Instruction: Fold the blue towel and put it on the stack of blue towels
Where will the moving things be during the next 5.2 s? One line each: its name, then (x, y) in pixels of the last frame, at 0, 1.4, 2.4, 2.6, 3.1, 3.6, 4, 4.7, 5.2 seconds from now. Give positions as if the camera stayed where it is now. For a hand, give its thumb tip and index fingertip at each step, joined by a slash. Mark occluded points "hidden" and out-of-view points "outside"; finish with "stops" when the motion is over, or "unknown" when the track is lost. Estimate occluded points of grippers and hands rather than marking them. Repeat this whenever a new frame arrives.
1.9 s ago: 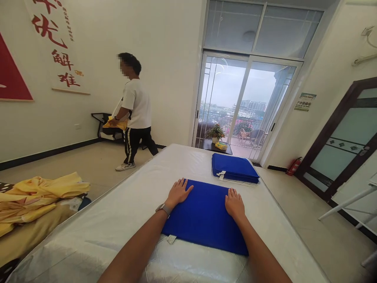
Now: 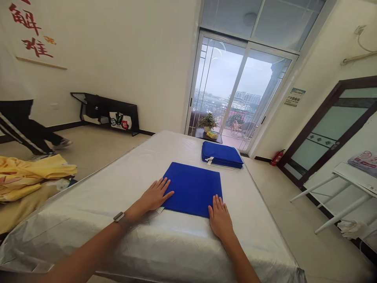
left hand: (172, 193)/(172, 181) (172, 204)/(171, 187) (206, 192)/(205, 182) (183, 186)/(180, 176) (176, 187)/(171, 176) (174, 185)/(168, 176) (206, 188)/(204, 181) (183, 171)/(178, 165) (184, 170)/(179, 165)
right hand: (209, 206)/(213, 197) (210, 198)/(214, 191) (211, 190)/(214, 184) (210, 189)/(214, 183) (212, 179)/(215, 175) (212, 177)/(216, 173) (212, 177)/(216, 173) (212, 177)/(216, 173) (210, 181)/(215, 177)

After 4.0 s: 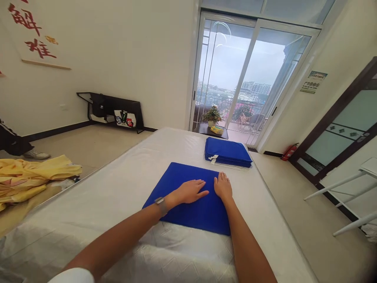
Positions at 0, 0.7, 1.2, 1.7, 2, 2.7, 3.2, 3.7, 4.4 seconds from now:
left hand: (208, 193)/(207, 183) (183, 172)/(178, 165) (185, 171)/(179, 165) (203, 175)/(198, 167) (216, 185)/(215, 178) (179, 175)/(174, 167) (221, 197)/(218, 185) (172, 193)/(170, 180) (220, 219)/(220, 200)
right hand: (216, 178)/(221, 173) (216, 178)/(220, 173) (214, 184)/(219, 178) (214, 184)/(219, 178) (215, 185)/(219, 178) (214, 192)/(220, 185) (216, 196)/(219, 187) (215, 194)/(220, 185) (215, 215)/(219, 202)

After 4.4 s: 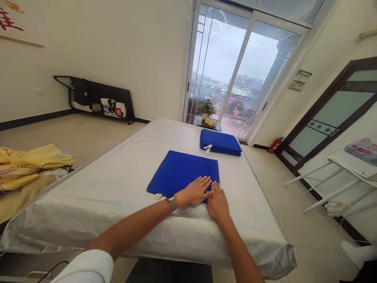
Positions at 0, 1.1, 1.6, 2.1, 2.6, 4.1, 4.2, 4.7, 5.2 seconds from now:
left hand: (214, 194)/(214, 182) (170, 186)/(165, 172) (209, 179)/(207, 170) (174, 172)/(168, 162) (174, 172)/(169, 162) (183, 158)/(178, 153) (182, 158)/(177, 153) (179, 158)/(175, 152) (199, 169)/(197, 161)
right hand: (210, 193)/(213, 183) (207, 175)/(213, 169) (209, 176)/(213, 170) (208, 175)/(213, 170) (209, 164)/(213, 160) (210, 164)/(213, 160) (210, 164)/(213, 160) (209, 168)/(214, 164) (209, 170)/(213, 165)

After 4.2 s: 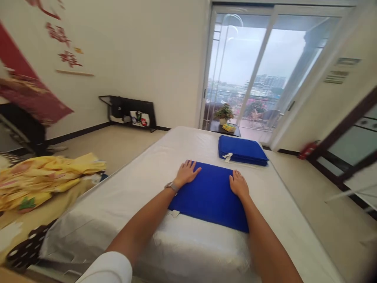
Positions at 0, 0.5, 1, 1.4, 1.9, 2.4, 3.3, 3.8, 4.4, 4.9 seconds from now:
left hand: (200, 169)/(194, 162) (197, 169)/(192, 161) (219, 183)/(215, 172) (215, 184)/(212, 174) (192, 178)/(187, 169) (193, 177)/(186, 166) (183, 204)/(182, 187) (193, 210)/(192, 191) (197, 211)/(199, 195) (184, 209)/(182, 191)
right hand: (231, 177)/(234, 171) (230, 182)/(235, 176) (230, 184)/(234, 178) (231, 184)/(235, 177) (232, 187)/(234, 179) (230, 205)/(234, 194) (232, 206)/(236, 195) (229, 217)/(234, 204) stops

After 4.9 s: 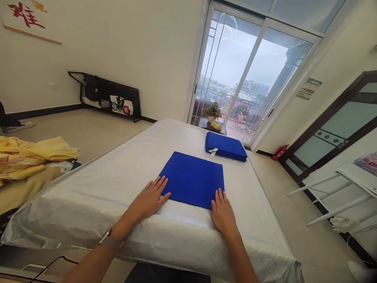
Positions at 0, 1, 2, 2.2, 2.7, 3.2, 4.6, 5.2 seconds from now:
left hand: (170, 194)/(169, 179) (216, 191)/(216, 182) (175, 182)/(173, 169) (178, 180)/(175, 169) (209, 176)/(207, 167) (182, 165)/(176, 157) (194, 165)/(192, 161) (167, 187)/(167, 186)
right hand: (213, 201)/(216, 191) (214, 185)/(217, 177) (214, 174)/(218, 169) (213, 175)/(218, 170) (214, 175)/(218, 170) (214, 174)/(218, 169) (215, 169)/(218, 164) (219, 185)/(212, 183)

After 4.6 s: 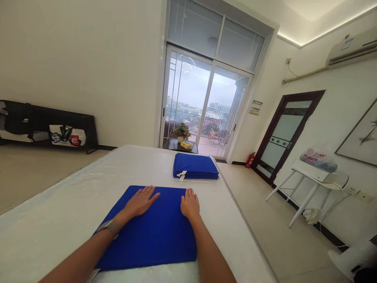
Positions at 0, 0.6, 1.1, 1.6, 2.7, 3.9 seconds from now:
blue towel with white tag: (154, 222) (154, 222) (152, 219) (154, 218) (165, 255) (196, 165)
left hand: (157, 198)/(157, 192) (105, 249)/(110, 244) (102, 276)/(104, 256) (109, 259)/(107, 252) (106, 190)/(120, 177) (179, 174)/(179, 172)
right hand: (183, 196)/(188, 189) (185, 220)/(178, 218) (189, 255)/(184, 256) (193, 239)/(188, 239) (235, 191)/(233, 187) (218, 175)/(216, 173)

